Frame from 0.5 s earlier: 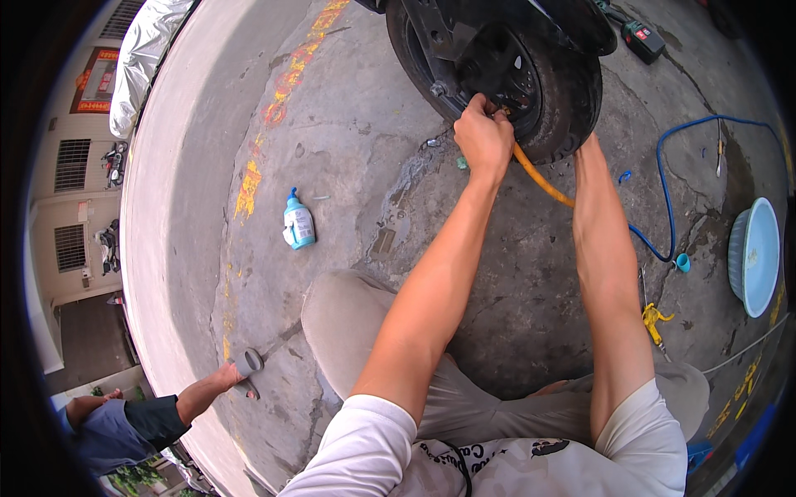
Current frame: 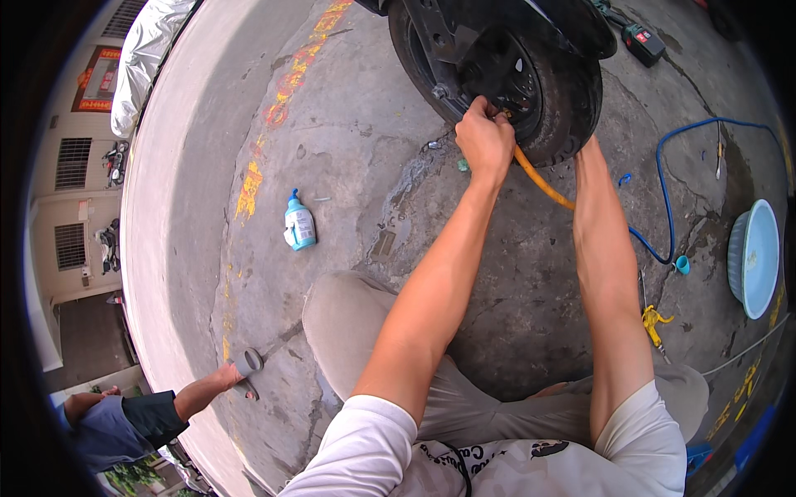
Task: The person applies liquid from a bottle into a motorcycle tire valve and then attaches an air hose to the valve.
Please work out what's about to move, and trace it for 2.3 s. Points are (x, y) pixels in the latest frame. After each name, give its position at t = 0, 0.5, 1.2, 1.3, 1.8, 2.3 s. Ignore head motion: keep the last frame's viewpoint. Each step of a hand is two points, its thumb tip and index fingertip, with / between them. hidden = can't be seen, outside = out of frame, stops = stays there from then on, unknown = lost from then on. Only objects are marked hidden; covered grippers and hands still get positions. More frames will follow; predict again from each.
orange and blue air hose: (544, 185) (541, 191) (554, 213) (553, 211) (509, 177) (511, 188)
black motorcycle front wheel: hidden hidden (519, 90) (533, 87) (509, 109) (510, 110)
left hand: (497, 112)/(491, 113) (489, 138)/(483, 142) (478, 208)/(472, 210) (481, 208)/(477, 209) (437, 155)/(446, 153) (468, 120)/(472, 121)

